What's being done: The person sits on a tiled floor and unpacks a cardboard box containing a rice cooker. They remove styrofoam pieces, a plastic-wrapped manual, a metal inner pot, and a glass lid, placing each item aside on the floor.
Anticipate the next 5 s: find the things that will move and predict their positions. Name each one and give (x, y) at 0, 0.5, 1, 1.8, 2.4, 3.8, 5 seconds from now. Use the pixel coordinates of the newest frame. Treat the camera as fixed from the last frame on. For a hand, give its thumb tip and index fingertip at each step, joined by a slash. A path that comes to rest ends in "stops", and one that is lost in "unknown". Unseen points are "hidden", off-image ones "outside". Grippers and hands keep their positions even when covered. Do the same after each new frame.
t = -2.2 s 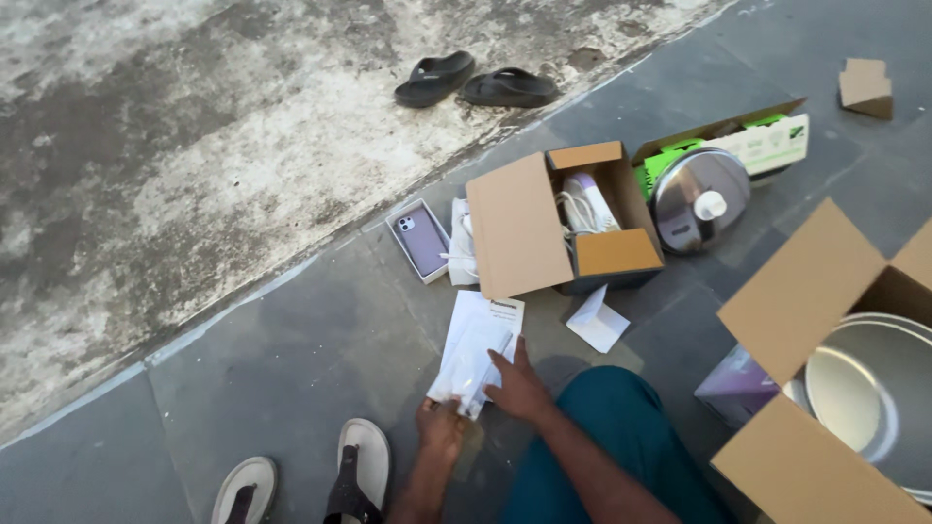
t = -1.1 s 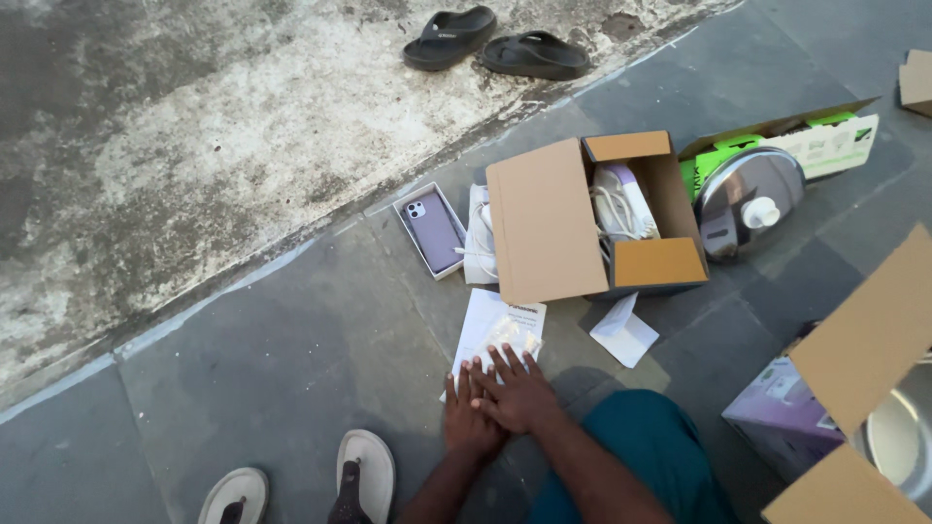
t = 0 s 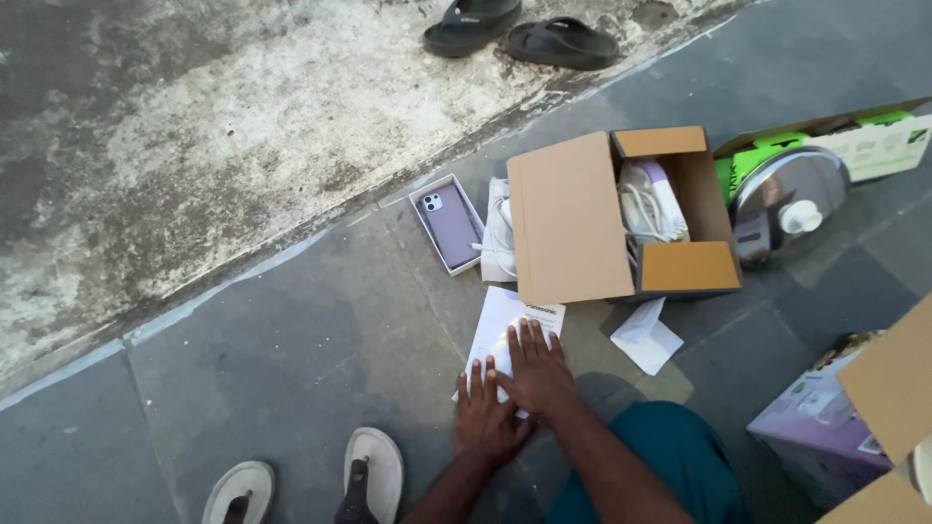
metal inner pot: (925, 469) (925, 469) (925, 469) (925, 469) (925, 469) outside outside
left hand: (534, 418)/(520, 378) (523, 422)/(512, 372) (553, 409)/(534, 361) outside outside outside outside
right hand: (494, 374)/(514, 327) (492, 412)/(509, 368) (572, 498)/(596, 452) outside outside outside outside

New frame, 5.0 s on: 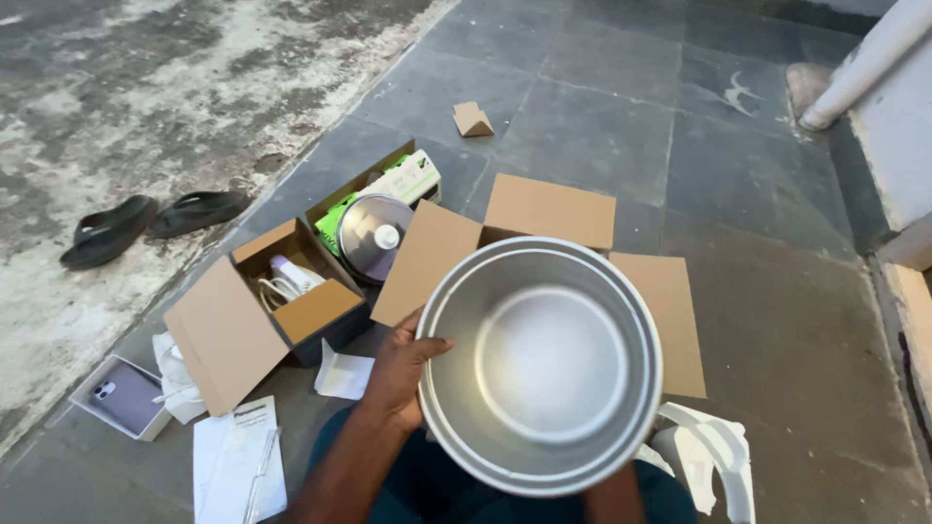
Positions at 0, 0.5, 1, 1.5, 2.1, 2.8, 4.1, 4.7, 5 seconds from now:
metal inner pot: (540, 364) (526, 334) (434, 340) (428, 355) (437, 374) (459, 386) (459, 401) (458, 403) (444, 394)
left hand: (447, 344)/(452, 303) (436, 379)/(456, 342) (419, 368)/(449, 374) (411, 362)/(443, 369) (412, 388)/(446, 393) (353, 357)/(397, 357) (380, 434)/(361, 375) (356, 409)/(357, 379) (328, 403)/(325, 377)
right hand: (640, 361)/(599, 334) (571, 414)/(551, 373) (426, 462)/(449, 409) outside/(354, 432) (541, 349)/(510, 340) (545, 366)/(515, 353) (418, 515)/(477, 508) (360, 521)/(364, 458) outside/(337, 482)

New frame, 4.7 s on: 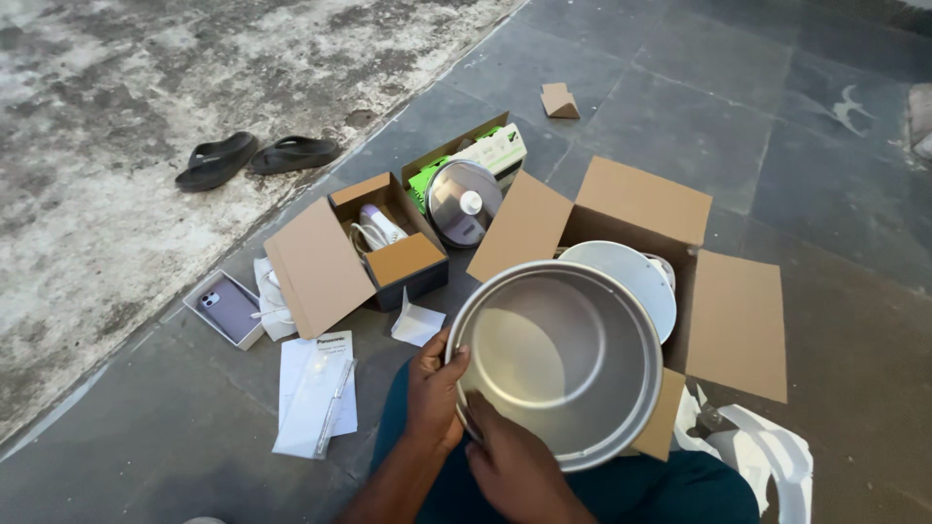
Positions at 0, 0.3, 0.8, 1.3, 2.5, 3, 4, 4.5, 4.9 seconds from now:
metal inner pot: (553, 364) (541, 353) (553, 356) (512, 359) (526, 424) (504, 425) (508, 417) (502, 413) (510, 407)
left hand: (468, 350)/(469, 325) (444, 340)/(441, 317) (465, 349)/(463, 315) (445, 343)/(441, 298) (427, 361)/(454, 361) (379, 463)/(403, 464) (443, 375)/(469, 378) (406, 429)/(435, 429) (460, 313)/(491, 316)
right hand: (470, 447)/(473, 394) (451, 464)/(454, 409) (436, 444)/(456, 372) (528, 449)/(518, 422) outside outside outside/(469, 514) (458, 522)/(458, 499) outside/(467, 490)

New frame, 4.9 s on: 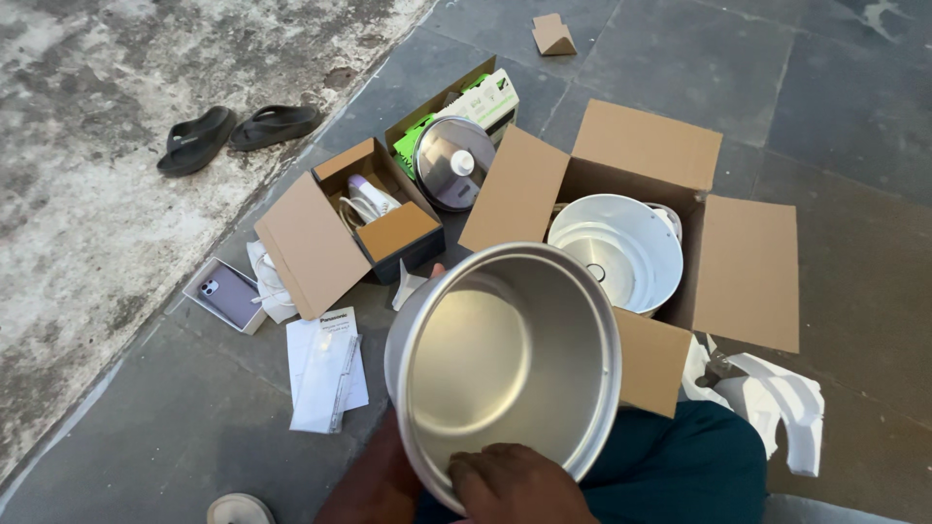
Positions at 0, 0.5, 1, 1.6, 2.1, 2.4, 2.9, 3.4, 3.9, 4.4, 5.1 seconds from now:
metal inner pot: (505, 378) (508, 391) (504, 393) (499, 389) (493, 386) (504, 377) (623, 300) (590, 294) (305, 359) (288, 362) (208, 385)
left hand: (451, 284)/(483, 283) (423, 351)/(457, 350) (382, 414)/(420, 409) (375, 430)/(415, 421) (441, 331)/(483, 325) (438, 309)/(484, 302) (492, 283)/(529, 268) (474, 288)/(490, 268) (186, 382)/(247, 353) (257, 427)/(237, 401) (212, 448)/(174, 431)
right hand: (458, 506)/(463, 464) outside/(453, 462) (469, 503)/(482, 490) outside/(469, 482) (455, 514)/(467, 487) (490, 499)/(487, 474) (729, 307)/(698, 288) (631, 341)/(648, 292) (330, 416)/(322, 398) (322, 413)/(324, 418) (286, 417)/(254, 394)

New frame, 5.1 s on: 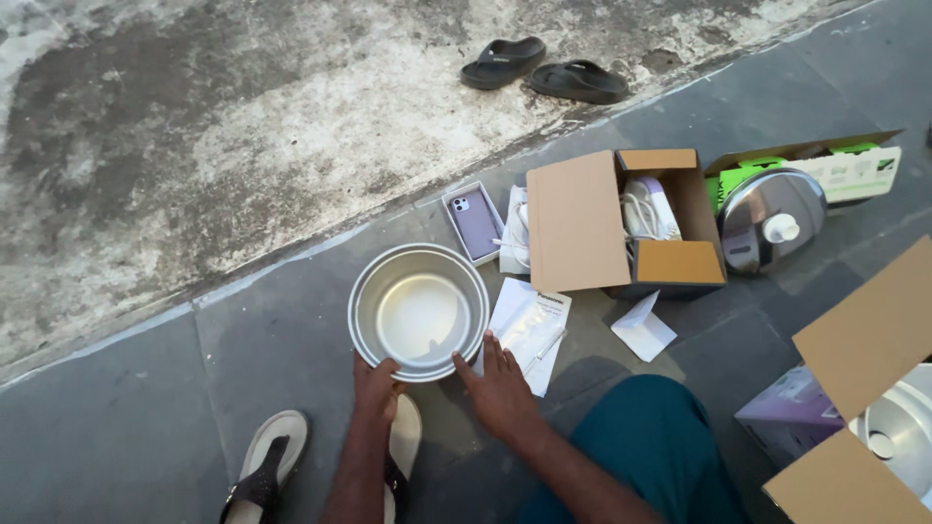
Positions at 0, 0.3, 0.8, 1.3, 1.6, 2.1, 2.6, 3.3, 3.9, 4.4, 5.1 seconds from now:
shiny round lid with white knob: (772, 221) (772, 221) (772, 221) (772, 221) (772, 221) (772, 221) (766, 236) (731, 231) (792, 423) outside outside
left hand: (396, 366)/(376, 331) (397, 367)/(378, 334) (392, 377)/(348, 363) (604, 377)/(598, 341) (737, 327)/(748, 294) (751, 264)/(776, 230) (755, 248)/(763, 241) (727, 221)/(728, 218) (776, 401)/(792, 409) outside/(871, 507) outside
right hand: (469, 388)/(456, 351) (465, 390)/(453, 348) (471, 404)/(459, 345) (608, 372)/(634, 332) (764, 399)/(811, 360) (744, 394)/(781, 363) (765, 402)/(801, 378) (791, 402)/(834, 378) outside outside outside

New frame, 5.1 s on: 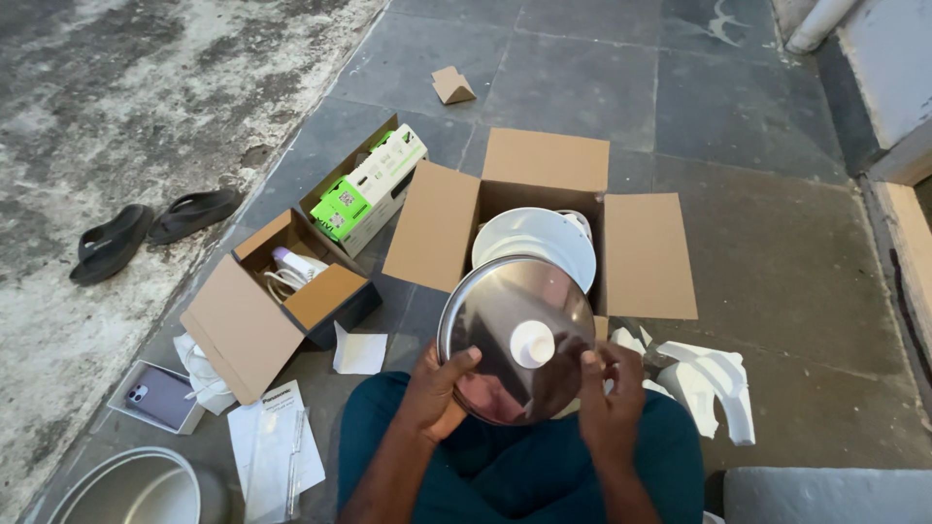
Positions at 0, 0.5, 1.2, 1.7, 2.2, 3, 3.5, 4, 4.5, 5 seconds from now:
shiny round lid with white knob: (517, 341) (519, 337) (584, 370) (580, 371) (579, 369) (514, 387) (527, 374) (553, 404) (523, 384) (261, 388)
left hand: (479, 350)/(480, 323) (499, 383)/(497, 357) (588, 433)/(573, 375) (588, 431)/(572, 368) (582, 428)/(569, 364) (504, 329)/(522, 319) (494, 333)/(500, 310) (515, 348)/(524, 332) (478, 335)/(487, 319) (185, 431)/(181, 410)
right hand: (581, 354)/(595, 334) (541, 350)/(553, 345) (619, 380)/(584, 359) (620, 377)/(582, 353) (620, 382)/(591, 362) (535, 392)/(541, 377) (527, 407)/(539, 377) (538, 350)/(547, 310) (522, 353)/(537, 309) (269, 398)/(272, 356)

